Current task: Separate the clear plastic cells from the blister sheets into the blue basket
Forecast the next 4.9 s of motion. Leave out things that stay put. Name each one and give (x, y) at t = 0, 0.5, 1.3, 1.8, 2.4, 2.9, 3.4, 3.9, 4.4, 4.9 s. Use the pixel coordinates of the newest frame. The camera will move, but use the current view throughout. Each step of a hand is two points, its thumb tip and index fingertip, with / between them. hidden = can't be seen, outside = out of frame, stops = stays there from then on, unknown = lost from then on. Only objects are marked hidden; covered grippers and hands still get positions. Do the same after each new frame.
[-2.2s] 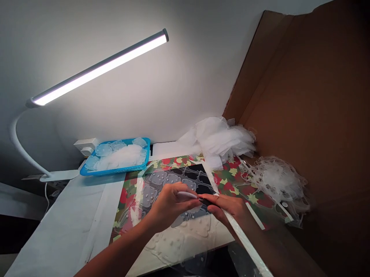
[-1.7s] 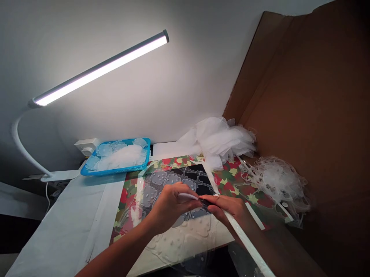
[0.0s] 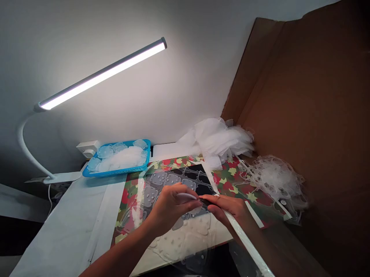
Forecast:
white pen-shaped tool: (247, 243) (250, 246) (248, 229) (248, 198) (248, 190) (203, 195) (197, 197) (233, 188) (219, 178) (211, 175)
clear plastic blister sheet: (177, 215) (178, 217) (178, 215) (171, 214) (175, 204) stops
stack of clear plastic cells: (186, 199) (188, 200) (187, 201) (136, 161) hidden hidden hidden hidden hidden hidden
stack of clear plastic cells: hidden hidden hidden (188, 187) (188, 187) (188, 187) (188, 187) (210, 178) (189, 182) (185, 185)
left hand: (202, 204)/(199, 202) (202, 206)/(200, 205) (199, 207)/(198, 202) (143, 148)/(144, 149) (182, 214)/(188, 213) (177, 210)/(183, 198) (176, 212)/(183, 198) (176, 211)/(183, 200) (192, 186)/(190, 186) (188, 184)/(185, 187)
right hand: (209, 208)/(199, 197) (210, 210)/(199, 201) (217, 196)/(210, 190) (244, 183)/(244, 179) (230, 176)/(223, 173) (188, 194)/(190, 198) (187, 195)/(186, 198) (206, 181)/(204, 182) (197, 178)/(202, 184) (195, 175)/(201, 179)

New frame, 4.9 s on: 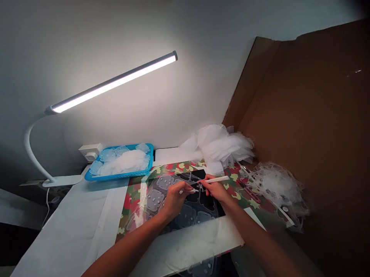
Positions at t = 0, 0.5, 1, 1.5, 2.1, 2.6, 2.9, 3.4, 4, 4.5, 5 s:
white pen-shaped tool: (215, 180) (229, 172) (195, 192) (187, 202) (206, 196) (201, 177) (205, 175) (189, 182) (184, 189) (218, 176) (197, 176)
clear plastic blister sheet: (179, 212) (187, 213) (179, 213) (180, 213) (179, 213) (182, 214) (181, 215) (177, 213) (179, 215) (183, 211) (181, 215)
stack of clear plastic cells: (188, 190) (168, 191) (166, 204) (166, 205) (177, 179) (178, 188) (174, 184) (158, 186) hidden hidden (171, 197)
left hand: (193, 189)/(190, 193) (171, 189)/(172, 191) (176, 207)/(180, 195) (174, 208)/(179, 195) (181, 178)/(180, 189) (180, 187)/(181, 188) (172, 182)/(174, 183) (157, 189)/(164, 183) (162, 198)/(172, 187) (165, 190)/(171, 187) (168, 195)/(173, 194)
right hand: (199, 180)/(205, 185) (208, 172)/(212, 176) (183, 192)/(185, 196) (183, 191)/(181, 194) (190, 188)/(194, 194) (185, 181)/(191, 185) (194, 174)/(197, 179) (179, 183)/(181, 186) (174, 185)/(174, 189) (199, 170)/(202, 175) (181, 179)/(187, 185)

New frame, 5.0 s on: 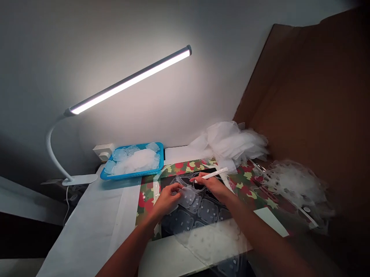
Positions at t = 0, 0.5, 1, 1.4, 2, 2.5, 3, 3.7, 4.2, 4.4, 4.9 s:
white pen-shaped tool: (212, 175) (208, 176) (230, 175) (245, 185) (228, 175) (251, 175) (239, 203) (247, 211) (261, 206) (255, 184) (241, 176)
clear plastic blister sheet: (197, 214) (197, 211) (201, 211) (197, 209) (201, 208) (198, 197) (197, 200) (195, 197) stops
stack of clear plastic cells: (184, 195) (183, 191) (181, 191) (154, 165) hidden hidden hidden hidden hidden hidden hidden
stack of clear plastic cells: hidden hidden hidden (209, 211) (209, 211) (209, 211) (209, 211) (218, 191) (221, 191) (220, 191) (217, 190)
left hand: (183, 193)/(186, 192) (184, 187)/(183, 188) (179, 185)/(179, 186) (158, 157)/(158, 163) (193, 202)/(198, 186) (190, 186)/(196, 181) (210, 220)/(218, 204) (209, 220)/(218, 206) (221, 182)/(220, 187) (224, 189)/(221, 184) (221, 187)/(221, 186)
right hand: (196, 178)/(201, 183) (193, 178)/(200, 182) (209, 170)/(212, 176) (222, 176)/(224, 181) (223, 168)/(223, 172) (231, 169)/(232, 173) (223, 203)/(225, 207) (232, 194)/(228, 195) (236, 195)/(238, 202) (233, 182)/(236, 189) (225, 180)/(229, 184)

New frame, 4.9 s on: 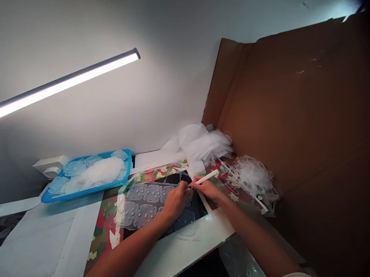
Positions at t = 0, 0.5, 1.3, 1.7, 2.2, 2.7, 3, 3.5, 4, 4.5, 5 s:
white pen-shaped tool: (206, 178) (217, 178) (221, 200) (222, 200) (190, 200) (186, 205) (186, 210) (200, 198) (192, 179) (198, 177) (171, 199)
clear plastic blister sheet: (160, 204) (163, 204) (164, 206) (166, 208) (163, 208) (161, 209) (161, 208) (163, 213) (164, 210) (167, 208) (162, 209)
stack of clear plastic cells: (186, 195) (178, 187) (180, 190) (179, 189) hidden hidden hidden (172, 195) (174, 198) (148, 192) (149, 194)
left hand: (189, 191)/(189, 190) (176, 179)/(177, 178) (176, 179)/(178, 180) (174, 176)/(176, 176) (166, 221)/(171, 207) (164, 224)/(170, 210) (163, 224)/(170, 210) (174, 186)/(172, 198) (175, 194)/(175, 195) (149, 200)/(151, 197) (152, 219)/(157, 206)
right hand: (191, 183)/(196, 187) (200, 180)/(204, 185) (201, 191)/(203, 197) (203, 191)/(204, 196) (176, 203)/(178, 207) (173, 205)/(176, 210) (177, 199)/(175, 200) (182, 196)/(186, 201) (178, 187)/(185, 189) (181, 182)/(184, 185) (159, 201)/(161, 204)

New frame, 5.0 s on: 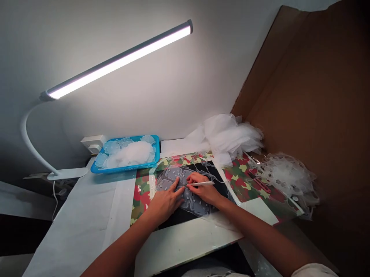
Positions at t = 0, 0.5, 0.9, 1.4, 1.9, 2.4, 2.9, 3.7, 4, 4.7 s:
white pen-shaped tool: (201, 184) (217, 178) (219, 188) (208, 166) (222, 172) (224, 183) (227, 177) (183, 186) (184, 193) (204, 166)
stack of clear plastic cells: (178, 177) (179, 179) (179, 181) (188, 183) (186, 192) (154, 162) hidden hidden hidden hidden
left hand: (181, 199)/(184, 189) (180, 201)/(184, 191) (190, 170)/(187, 183) (189, 181)/(188, 185) (183, 186)/(182, 190) (157, 153)/(155, 160) (170, 184)/(170, 175) (173, 207)/(172, 189) (173, 207)/(171, 191) (182, 179)/(180, 181)
right hand: (189, 185)/(190, 187) (202, 172)/(200, 174) (201, 181)/(203, 186) (194, 173)/(200, 176) (204, 170)/(207, 175) (206, 179)/(208, 184) (209, 174)/(211, 179) (174, 186)/(175, 189) (177, 182)/(177, 185) (185, 172)/(191, 175)

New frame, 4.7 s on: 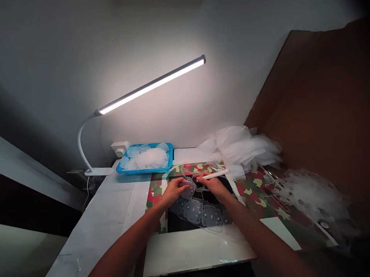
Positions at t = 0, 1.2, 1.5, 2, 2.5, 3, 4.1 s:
white pen-shaped tool: (214, 175) (240, 181) (250, 179) (249, 229) (250, 211) (246, 216) (267, 200)
clear plastic blister sheet: (199, 205) (202, 202) (206, 199) (202, 196) (200, 192) (199, 191) (202, 194)
stack of clear plastic cells: (188, 189) (179, 178) (179, 172) hidden hidden hidden (215, 201)
left hand: (193, 185)/(190, 187) (179, 173)/(178, 177) (180, 171)/(182, 172) (213, 230)/(221, 224) (212, 225)/(219, 211) (216, 230)/(222, 214) (226, 199)/(224, 201)
right hand: (196, 179)/(201, 183) (221, 180)/(225, 184) (229, 175)/(230, 180) (229, 224)/(232, 229) (229, 210)/(233, 214) (229, 214)/(231, 219) (239, 196)/(243, 204)

